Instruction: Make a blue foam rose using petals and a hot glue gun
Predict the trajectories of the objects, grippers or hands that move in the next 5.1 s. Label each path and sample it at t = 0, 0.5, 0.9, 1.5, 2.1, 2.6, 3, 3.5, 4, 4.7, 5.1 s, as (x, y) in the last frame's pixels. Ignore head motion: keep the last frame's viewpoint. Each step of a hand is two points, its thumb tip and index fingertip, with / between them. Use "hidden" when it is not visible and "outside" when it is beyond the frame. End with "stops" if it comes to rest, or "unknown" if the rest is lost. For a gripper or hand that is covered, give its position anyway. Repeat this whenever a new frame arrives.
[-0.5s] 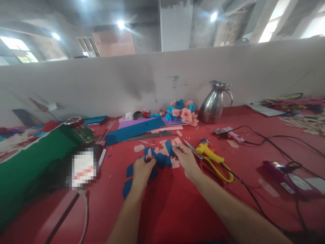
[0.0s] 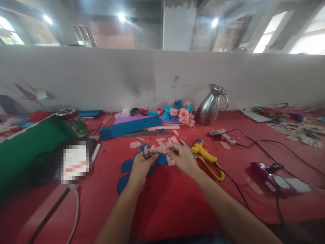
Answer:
yellow hot glue gun: (201, 150) (200, 150) (199, 166) (192, 179) (192, 176) (193, 180) (203, 150) (206, 152) stops
thin rolled blue foam rose core: (144, 154) (160, 162) (162, 163) (163, 163) (164, 162) (166, 160) (159, 153) (156, 153) (153, 144) (155, 143) (159, 145)
blue foam petal: (161, 159) (170, 176) (170, 175) (170, 174) (170, 174) (170, 174) (169, 166) (159, 157) (171, 142) stops
left hand: (161, 155)/(159, 153) (169, 173)/(169, 169) (169, 171)/(167, 169) (168, 171)/(167, 170) (169, 175)/(168, 170) (169, 174)/(167, 170) (167, 167)/(165, 163) (164, 163)/(160, 154) (156, 148)/(156, 152) (158, 152)/(158, 154) (161, 153)/(160, 156)
right hand: (169, 151)/(166, 151) (204, 154)/(204, 149) (199, 177)/(200, 180) (190, 187)/(203, 199) (189, 184)/(202, 197) (190, 188)/(191, 183) (208, 158)/(208, 155) (164, 161)/(163, 162) (173, 137)/(170, 140) (172, 139)/(169, 140) (171, 140)/(168, 141)

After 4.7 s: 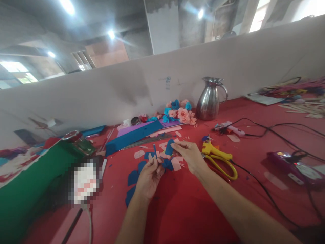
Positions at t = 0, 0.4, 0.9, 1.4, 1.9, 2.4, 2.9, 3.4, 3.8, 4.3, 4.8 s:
thin rolled blue foam rose core: (155, 151) (160, 153) (162, 153) (162, 155) (163, 155) (163, 155) (163, 156) (163, 155) (163, 156) (163, 157) (164, 160)
blue foam petal: (170, 148) (168, 149) (168, 150) (167, 152) (166, 152) (166, 153) (166, 153) (166, 152) (167, 154) stops
right hand: (171, 144)/(168, 146) (170, 145)/(168, 147) (169, 146)/(168, 148) (168, 148)/(166, 151) (166, 150)/(165, 152) (167, 149)/(166, 153) (167, 149)/(166, 153) (167, 150)/(166, 153) (165, 156)/(164, 154) (165, 154)/(166, 156) (164, 157)/(166, 159)

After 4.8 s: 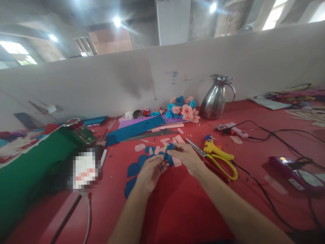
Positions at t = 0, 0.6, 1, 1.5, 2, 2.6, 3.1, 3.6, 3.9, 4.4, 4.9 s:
thin rolled blue foam rose core: (166, 155) (165, 152) (159, 149) (159, 149) (158, 150) (158, 152) (159, 152) (158, 152) (157, 151) stops
blue foam petal: (170, 150) (167, 151) (157, 145) (156, 145) (155, 147) stops
left hand: (165, 157)/(164, 158) (166, 159)/(164, 158) (160, 154)/(157, 153) (159, 155)/(157, 152) (161, 155)/(158, 153) (158, 153)/(156, 153) (160, 155)/(158, 155) stops
right hand: (167, 151)/(168, 154) (167, 150)/(167, 152) (160, 162)/(160, 159) (163, 158)/(161, 157) (164, 158)/(161, 157) (165, 160)/(161, 160) (163, 157)/(162, 159) (162, 157)/(161, 160) (163, 159)/(159, 161) stops

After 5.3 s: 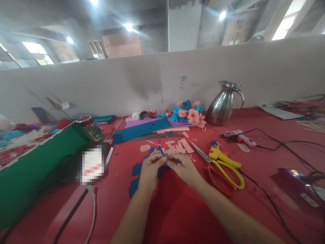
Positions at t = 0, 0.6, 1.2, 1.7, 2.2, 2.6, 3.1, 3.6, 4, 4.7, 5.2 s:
thin rolled blue foam rose core: (162, 152) (161, 153) (162, 153) (163, 154) (163, 148) (165, 149) (166, 150) (138, 145) (122, 148) (133, 149) (135, 150)
blue foam petal: hidden hidden hidden hidden (171, 163) (171, 163) (171, 163) (171, 163) (166, 163) (158, 169) (163, 160)
left hand: (167, 158)/(166, 159) (168, 158)/(169, 158) (168, 159)/(169, 161) (168, 159)/(167, 161) (165, 155)/(165, 154) (165, 155)/(165, 153) (166, 156)/(165, 153) (143, 148)/(141, 150) (128, 148)/(126, 152) (148, 153)/(146, 151) (149, 151)/(150, 150)
right hand: (166, 161)/(163, 164) (165, 160)/(167, 166) (165, 159)/(165, 164) (164, 160)/(162, 164) (204, 158)/(199, 155) (225, 179)/(219, 178) (222, 175)/(216, 166) (187, 165)/(180, 163) (166, 163)/(165, 161) (155, 173)/(154, 169) (169, 156)/(168, 158)

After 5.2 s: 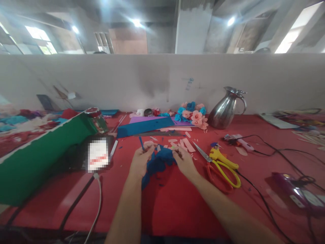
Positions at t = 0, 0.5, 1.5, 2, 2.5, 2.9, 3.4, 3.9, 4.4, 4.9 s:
yellow hot glue gun: (220, 157) (220, 157) (220, 157) (220, 157) (219, 152) (238, 152) (213, 182) (207, 181) stops
thin rolled blue foam rose core: (142, 143) (149, 143) (154, 142) (157, 162) (171, 162) (171, 162) (173, 160) (174, 161) (174, 163) (174, 163)
blue foam petal: (167, 155) (167, 153) (175, 153) (179, 173) stops
left hand: (155, 145)/(156, 145) (166, 148)/(162, 148) (174, 146)/(168, 146) (176, 165)/(170, 164) (181, 166)/(179, 167) (180, 167)/(180, 168) (180, 167)/(180, 168) (179, 168)/(180, 168) (180, 171)/(181, 169) (180, 171)/(180, 168)
right hand: (173, 152)/(171, 154) (171, 150)/(171, 150) (179, 156)/(178, 156) (225, 177)/(216, 165) (223, 159)/(221, 150) (230, 158)/(225, 160) (210, 188)/(215, 199) (203, 187)/(214, 200) (203, 185)/(214, 195) (204, 186)/(210, 194)

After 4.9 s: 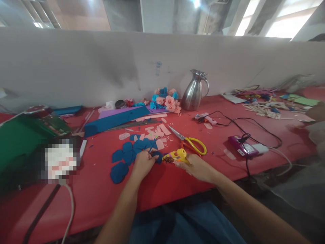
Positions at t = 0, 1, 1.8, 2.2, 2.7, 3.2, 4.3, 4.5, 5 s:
yellow hot glue gun: (177, 156) (181, 152) (203, 129) stops
thin rolled blue foam rose core: (150, 150) (150, 149) (151, 150) (148, 153) (150, 129) (144, 131) (147, 124) (146, 125) (152, 126)
blue foam petal: (158, 157) (159, 157) (158, 158) (158, 157) (153, 139) (153, 142) (161, 123) stops
left hand: (157, 156)/(157, 153) (157, 156)/(158, 155) (156, 157)/(157, 154) (157, 157)/(157, 151) (151, 141)/(153, 131) (152, 141)/(150, 134) (150, 130)/(150, 135) (149, 131)/(151, 135) (154, 132)/(155, 138)
right hand: (175, 162)/(182, 167) (178, 156)/(186, 166) (203, 130)/(207, 131) (191, 147)/(188, 145) (154, 141)/(159, 146) (155, 140)/(157, 146) (163, 120)/(164, 126) stops

